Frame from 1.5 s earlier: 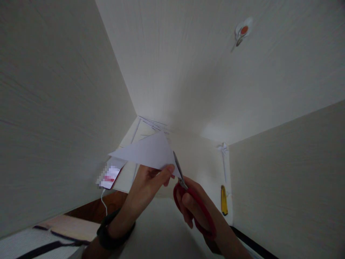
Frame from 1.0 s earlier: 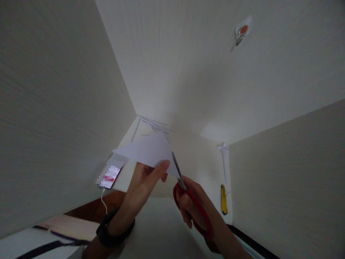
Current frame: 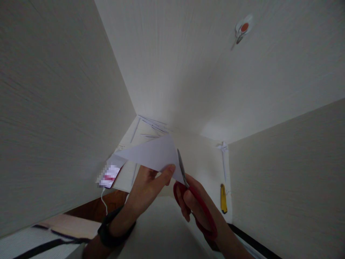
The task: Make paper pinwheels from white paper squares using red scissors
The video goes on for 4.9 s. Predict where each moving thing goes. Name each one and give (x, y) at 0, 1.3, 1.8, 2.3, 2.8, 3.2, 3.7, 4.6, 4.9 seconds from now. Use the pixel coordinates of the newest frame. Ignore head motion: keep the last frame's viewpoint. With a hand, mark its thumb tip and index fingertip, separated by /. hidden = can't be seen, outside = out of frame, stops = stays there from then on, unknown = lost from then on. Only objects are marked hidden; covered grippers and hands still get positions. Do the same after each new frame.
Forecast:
folded white paper triangle: (158, 155) (159, 155) (162, 156) (160, 160) (160, 160) (160, 160) (161, 160) (165, 163) (165, 163)
right hand: (183, 191)/(178, 196) (183, 194)/(176, 198) (186, 188)/(171, 193) (184, 197)/(179, 198) (182, 197)/(180, 201) (182, 197)/(181, 200) (185, 194)/(178, 199) (189, 190)/(172, 195) (189, 190)/(172, 195)

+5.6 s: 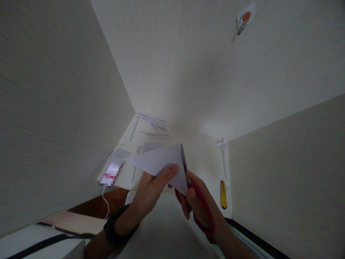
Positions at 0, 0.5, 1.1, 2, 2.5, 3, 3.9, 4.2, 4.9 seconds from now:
folded white paper triangle: (165, 160) (165, 161) (166, 165) (171, 177) (171, 179) (191, 159) (177, 183) (176, 182) (172, 181)
red-handled scissors: (189, 187) (190, 187) (204, 175) (212, 174) (211, 176) (244, 169) (219, 177) (217, 173) (205, 181)
left hand: (174, 164)/(173, 175) (175, 165)/(173, 175) (173, 169)/(173, 163) (167, 154)/(170, 162) (165, 155)/(166, 157) (175, 173)/(178, 181) (181, 165)/(181, 163) (180, 165)/(180, 168) (170, 160)/(179, 165)
right hand: (187, 189)/(175, 190) (187, 190)/(175, 191) (198, 176)/(192, 184) (188, 181)/(200, 177) (189, 180)/(198, 177) (211, 167)/(224, 166) (194, 181)/(207, 177) (192, 178)/(204, 174) (188, 183)/(195, 178)

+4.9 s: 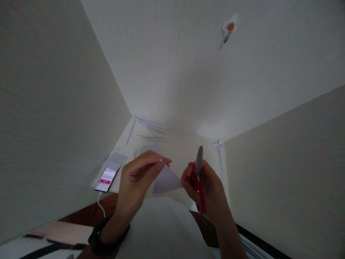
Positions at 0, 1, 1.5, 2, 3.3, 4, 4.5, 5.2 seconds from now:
folded white paper triangle: (165, 181) (179, 154) (188, 154) (188, 156) (168, 161) (152, 153) (164, 160) (170, 160)
red-handled scissors: (198, 180) (225, 168) (233, 169) (232, 167) hidden (187, 179) (189, 184) (189, 184)
left hand: (163, 161)/(170, 164) (160, 166)/(166, 173) (174, 173)/(177, 172) (174, 172)/(178, 163) (170, 161)/(166, 153) (155, 151)/(150, 145) (164, 158)/(161, 150) (172, 161)/(170, 157)
right hand: (181, 183)/(188, 177) (199, 169)/(210, 167) (200, 165)/(209, 163) (198, 166)/(209, 165) (183, 171)/(188, 168) (183, 177)/(186, 174) (177, 164)/(177, 161) (176, 154)/(178, 156)

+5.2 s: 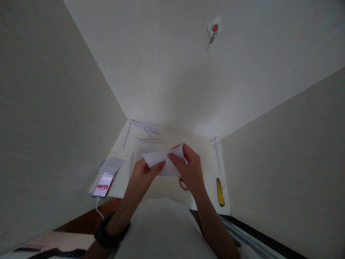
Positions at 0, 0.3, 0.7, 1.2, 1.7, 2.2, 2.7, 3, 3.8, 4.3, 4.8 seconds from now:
folded white paper triangle: (164, 160) (161, 160) (159, 160) (161, 161) (170, 158) (175, 159) (176, 161) (179, 159) stops
left hand: (166, 160)/(165, 158) (167, 161)/(166, 157) (163, 158)/(164, 154) (167, 164)/(165, 157) (168, 167)/(164, 155) (168, 167)/(166, 165) (167, 167)/(166, 167) (168, 169)/(168, 165) (169, 166)/(165, 161) stops
right hand: (169, 154)/(172, 156) (174, 154)/(167, 153) (168, 170)/(161, 154) (173, 168)/(169, 150) (174, 162)/(177, 164) (175, 163)/(187, 164) (174, 166)/(177, 165) (174, 166)/(174, 163) (174, 165)/(174, 161) (174, 165)/(176, 164) (174, 166)/(175, 164)

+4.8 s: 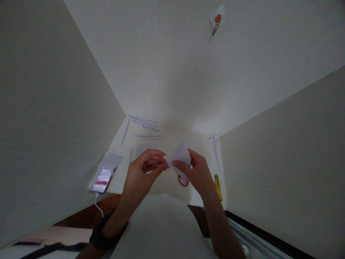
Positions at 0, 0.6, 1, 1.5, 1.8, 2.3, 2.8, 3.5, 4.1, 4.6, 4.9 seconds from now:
folded white paper triangle: (180, 158) (174, 155) (174, 155) (176, 158) (179, 161) (178, 165) (180, 170) (179, 172) (177, 172) (173, 167) (169, 162)
left hand: (168, 164)/(164, 157) (161, 160)/(149, 163) (160, 161)/(146, 165) (161, 163)/(148, 167) (163, 165)/(149, 172) (164, 165)/(163, 162) (165, 169)/(165, 167) (165, 171)/(164, 170) (163, 172)/(164, 170) (159, 168)/(158, 165) (156, 164)/(154, 162)
right hand: (173, 162)/(175, 161) (179, 157)/(181, 162) (180, 156)/(183, 161) (182, 155)/(184, 158) (182, 154)/(188, 161) (181, 157)/(186, 162) (184, 155)/(187, 159) (186, 152)/(188, 156) (186, 152)/(186, 152) (182, 156)/(182, 158) (177, 160)/(180, 163)

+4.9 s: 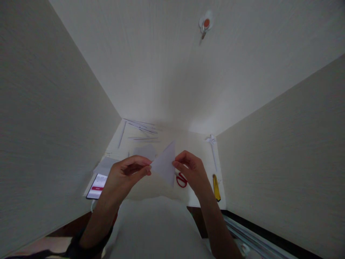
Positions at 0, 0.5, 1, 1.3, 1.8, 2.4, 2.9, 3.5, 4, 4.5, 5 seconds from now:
folded white paper triangle: (165, 164) (163, 161) (161, 158) (161, 156) (158, 154) (155, 153) (165, 160) (166, 172) (167, 162) (172, 163) (174, 193)
left hand: (151, 167)/(150, 165) (148, 165)/(146, 162) (148, 164)/(145, 160) (148, 164)/(145, 159) (147, 161)/(143, 157) (144, 161)/(139, 157) (148, 165)/(149, 166) (150, 169)/(155, 168) (167, 176)/(166, 169) (165, 176)/(161, 177) (172, 181)/(163, 176)
right hand: (172, 162)/(176, 164) (171, 164)/(173, 167) (170, 168)/(172, 168) (171, 166)/(173, 167) (170, 169)/(171, 169) (170, 169)/(172, 170) (171, 166)/(172, 167) (167, 170)/(167, 178) (168, 166)/(168, 166) (190, 154)/(191, 161) (187, 162)/(176, 170)

